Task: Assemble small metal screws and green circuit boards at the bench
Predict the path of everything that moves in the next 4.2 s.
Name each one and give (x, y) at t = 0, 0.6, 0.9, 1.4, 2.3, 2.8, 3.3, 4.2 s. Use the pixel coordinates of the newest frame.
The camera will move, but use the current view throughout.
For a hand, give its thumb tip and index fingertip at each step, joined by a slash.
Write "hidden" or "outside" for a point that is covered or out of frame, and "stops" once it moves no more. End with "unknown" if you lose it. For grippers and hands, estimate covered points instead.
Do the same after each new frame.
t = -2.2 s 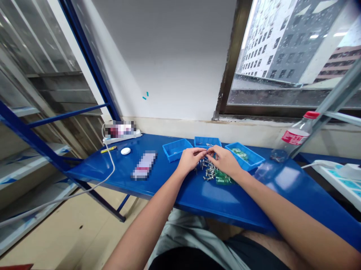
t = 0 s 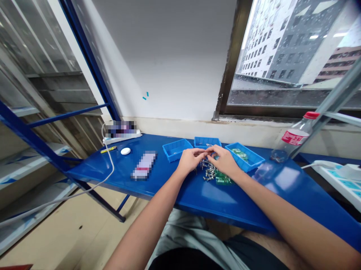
small metal screw: hidden hidden hidden hidden (204, 160) (202, 153) (202, 153) (205, 151)
left hand: (207, 155)/(208, 153) (205, 155)/(205, 146) (206, 153)/(206, 148) (208, 163)/(210, 163) (203, 162)/(206, 163) (202, 154)/(203, 152) (201, 153)/(202, 150) (204, 153)/(207, 151)
right hand: (209, 156)/(206, 154) (208, 155)/(206, 151) (212, 151)/(210, 148) (214, 148)/(212, 148) (212, 151)/(211, 151) (210, 152)/(209, 152) (206, 156)/(204, 154) (209, 155)/(204, 152)

